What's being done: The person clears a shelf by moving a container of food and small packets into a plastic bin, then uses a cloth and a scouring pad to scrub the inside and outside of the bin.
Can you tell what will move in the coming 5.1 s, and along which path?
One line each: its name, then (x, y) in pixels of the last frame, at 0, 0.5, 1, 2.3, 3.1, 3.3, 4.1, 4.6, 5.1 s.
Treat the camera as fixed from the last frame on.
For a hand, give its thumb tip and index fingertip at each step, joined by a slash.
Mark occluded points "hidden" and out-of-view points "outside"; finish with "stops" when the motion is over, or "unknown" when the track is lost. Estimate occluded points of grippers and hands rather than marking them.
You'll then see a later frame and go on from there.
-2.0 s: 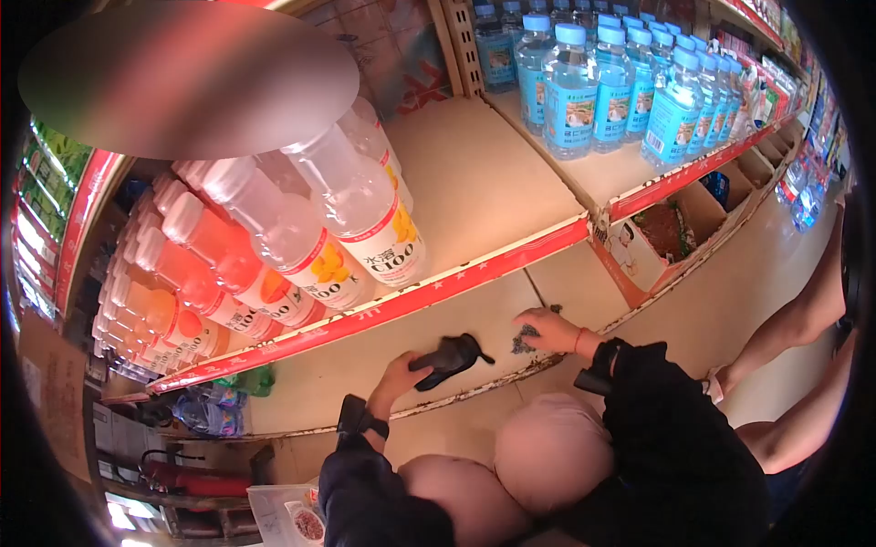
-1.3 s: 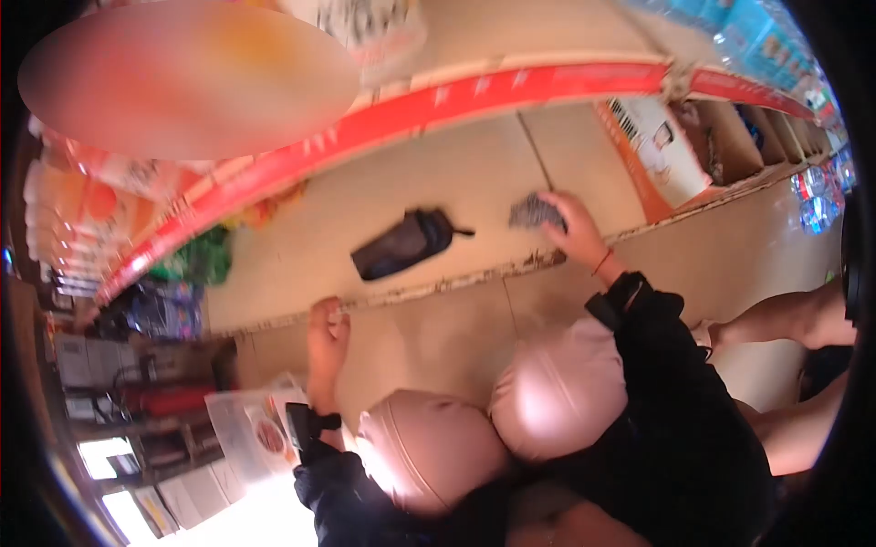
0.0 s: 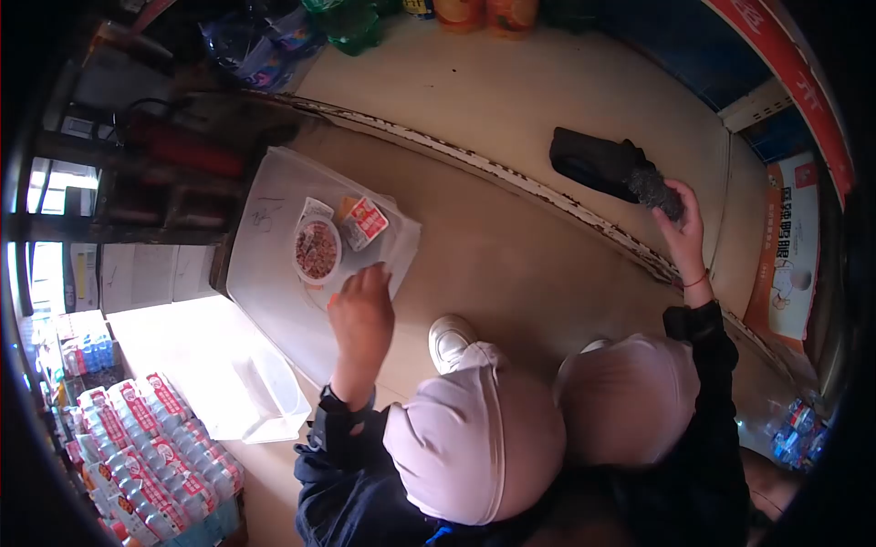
steel wool scouring pad: (657, 193) (559, 219) (563, 233) (541, 242) (507, 272) (499, 287) (491, 291) stops
clear plastic bin with circular base mark: (318, 253) (355, 264) (303, 251) (472, 286) (452, 273) stops
round container of food: (316, 250) (316, 250) (316, 250) (316, 250) (441, 258) (431, 259) (444, 258) (445, 260) (444, 270)
purple and white packet: hidden (468, 230) (468, 230) (468, 230) (468, 230) (468, 230) (456, 232) (442, 232) hidden
purple and white packet: (315, 211) (315, 211) (315, 211) (315, 211) (315, 211) (315, 211) (315, 211) (315, 211) (367, 213)
left hand: (383, 278)/(381, 273) (434, 329)/(440, 306) (376, 301)/(384, 275) (519, 356)/(530, 339) (464, 293)/(452, 232) (464, 298)/(454, 233) (456, 292)/(434, 237) (451, 289)/(435, 242) (446, 269)/(434, 252)
right hand: (656, 210)/(666, 182) (567, 242)/(560, 207) (572, 252)/(569, 219) (546, 250)/(531, 229) (524, 281)/(498, 262) (513, 294)/(496, 284) (473, 242)/(472, 238) (455, 232)/(453, 225) (462, 231)/(456, 227)

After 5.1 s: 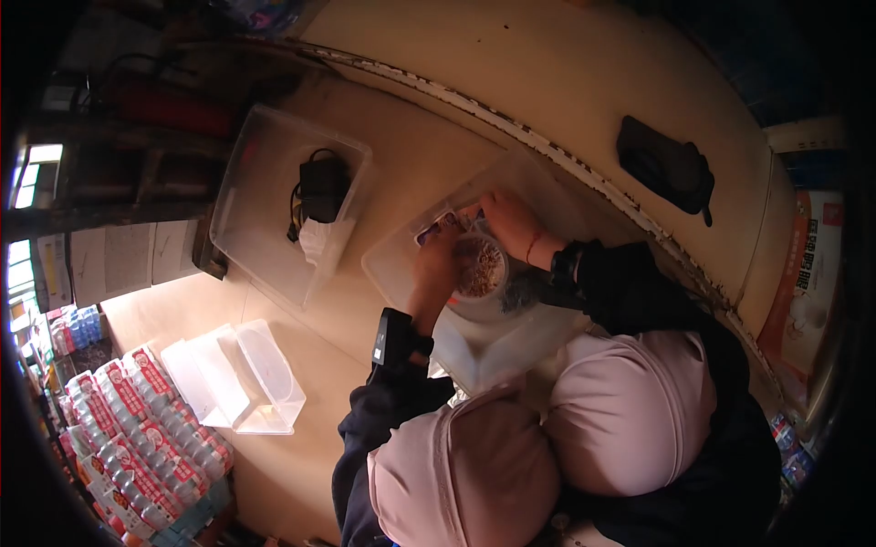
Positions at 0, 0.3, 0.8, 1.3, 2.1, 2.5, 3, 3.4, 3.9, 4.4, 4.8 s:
round container of food: (478, 265) (478, 265) (493, 225) (565, 96) (580, 79) (589, 78) stops
red and white packet: hidden (479, 222) (496, 202) (568, 90) (575, 66) stops
purple and white packet: (435, 228) (439, 233) hidden hidden (454, 227) (451, 231) (463, 236) (473, 245) (486, 240) (489, 225) (499, 158)
tan price card: hidden hidden hidden (525, 231) (525, 231) hidden hidden hidden (502, 233) (495, 229) (510, 185)
left hand: (471, 258)/(458, 237) (480, 267)/(466, 244) (451, 208)/(453, 196) (554, 129)/(509, 71) (448, 252)/(459, 227) (455, 250)/(450, 229) (454, 252)/(449, 237) (477, 249)/(462, 235) (479, 239)/(483, 234) (487, 237)/(486, 217) (455, 226)/(471, 202)
right hand: (492, 215)/(486, 209) (489, 221)/(485, 212) (486, 184)/(497, 150) (556, 62)/(577, 46) (597, 70)/(597, 54) (512, 228)/(507, 220) (513, 229)/(508, 220) (522, 240)/(521, 235) (500, 231)/(507, 216) (490, 208)/(488, 196) (532, 149)/(522, 134)

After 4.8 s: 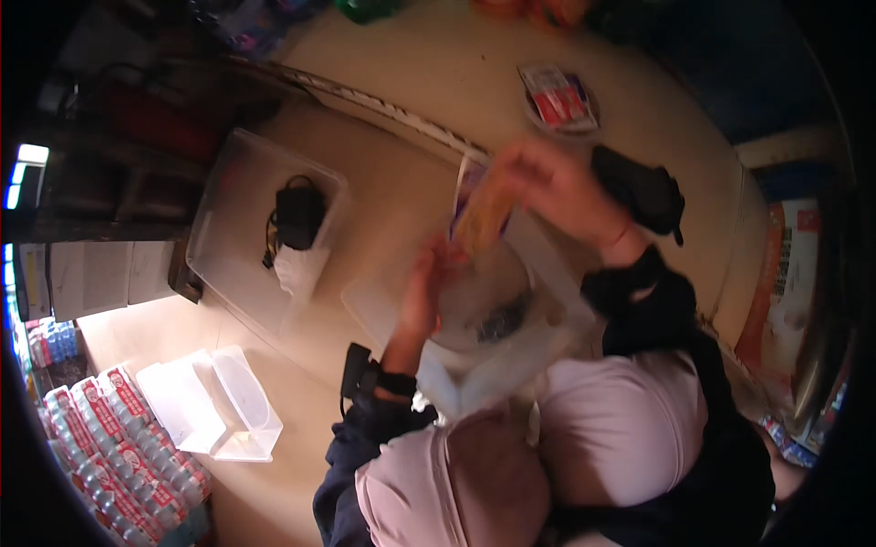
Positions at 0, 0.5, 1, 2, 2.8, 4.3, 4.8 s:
purple and white packet: (472, 189) (564, 89) hidden hidden hidden hidden hidden
tan price card: (483, 215) (572, 92) stops
orange price card: (449, 247) (449, 247) (449, 247) (452, 267) (453, 269) (461, 273) (461, 271)
left hand: (429, 256)/(444, 232) (417, 267)/(421, 259) (429, 289)/(407, 278) (428, 295)/(430, 278) (461, 337)/(460, 334) (454, 334)/(453, 334) (451, 336)/(448, 335)
right hand: (504, 180)/(495, 166) (573, 69)/(569, 62) (491, 237)/(480, 227) (461, 261)/(462, 249) (462, 269)/(468, 265) (467, 277)/(475, 273) (469, 273)/(475, 268)

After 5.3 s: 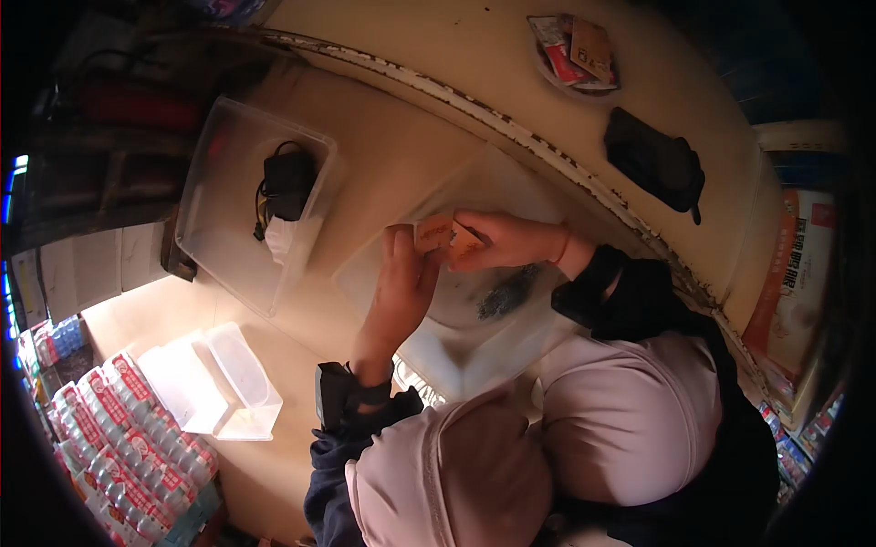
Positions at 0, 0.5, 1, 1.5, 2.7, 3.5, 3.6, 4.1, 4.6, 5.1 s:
black cloth: (654, 160) (654, 160) (654, 160) (654, 160) (654, 160) (469, 235) (460, 234) (430, 246) (465, 275) (496, 210)
steel wool scouring pad: (505, 295) (505, 295) (505, 295) (505, 295) (711, 190) (697, 189) stops
clear plastic bin with circular base mark: (468, 273) (468, 273) (468, 275) (454, 263) (463, 258) (439, 268) (433, 270) (425, 269) (442, 279) (442, 279)
orange price card: (449, 238) (668, 63) (647, 95) (646, 104) stops
left hand: (437, 257)/(427, 236) (383, 263)/(371, 240) (384, 312)/(365, 287) (368, 287)/(353, 260) (366, 287)/(349, 260) (375, 291)/(356, 262) stops
right hand: (453, 260)/(456, 252) (667, 60)/(669, 29) (648, 86)/(640, 62) (649, 194)/(645, 182) (715, 205)/(724, 181) (485, 250)/(454, 217) (462, 237)/(442, 211) (415, 268)/(406, 264) (466, 291)/(453, 299) (483, 220)/(484, 214)

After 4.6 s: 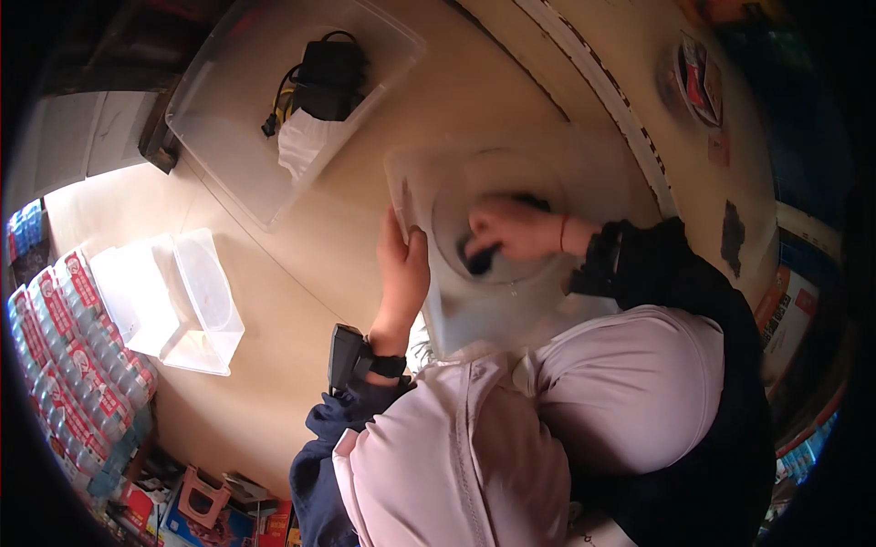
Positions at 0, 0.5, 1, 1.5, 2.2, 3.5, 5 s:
black cloth: (500, 235) (541, 179) (548, 297) (504, 306) (503, 203) (513, 230) (511, 201)
left hand: (414, 230)/(404, 192) (411, 228)/(400, 190) (420, 236)/(411, 193) (426, 238)/(418, 195) (426, 239)/(416, 198) (427, 242)/(419, 208) (428, 244)/(419, 205)
right hand: (497, 252)/(481, 257) (526, 184)/(527, 178) (551, 283)/(550, 278) (496, 303)/(496, 292) (482, 224)/(470, 215) (496, 259)/(479, 254) (494, 247)/(483, 249)

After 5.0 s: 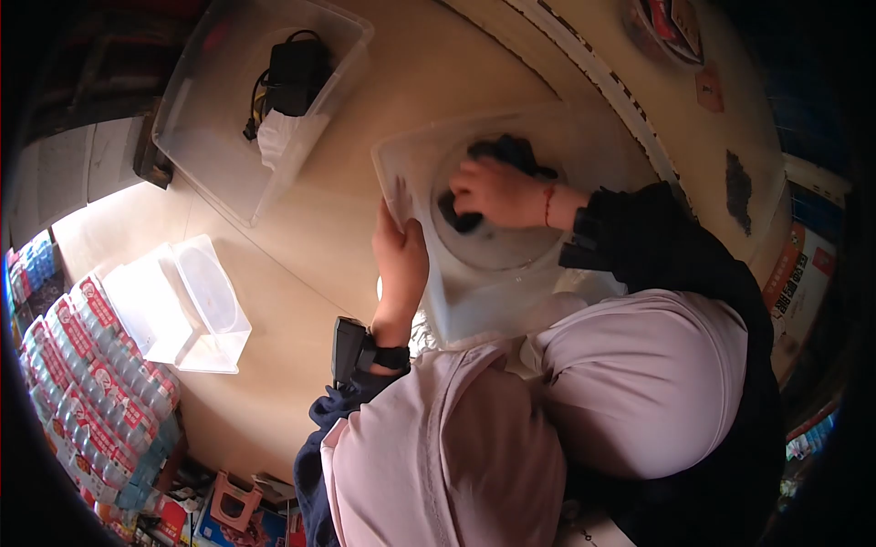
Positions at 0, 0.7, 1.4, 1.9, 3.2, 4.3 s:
black cloth: (493, 171) (445, 176) (450, 202) (460, 211) (467, 273) (549, 143)
right hand: (479, 220)/(469, 223) (441, 180)/(419, 162) (451, 216)/(448, 211) (457, 235)/(456, 231) (454, 283)/(445, 277) (535, 150)/(535, 141)

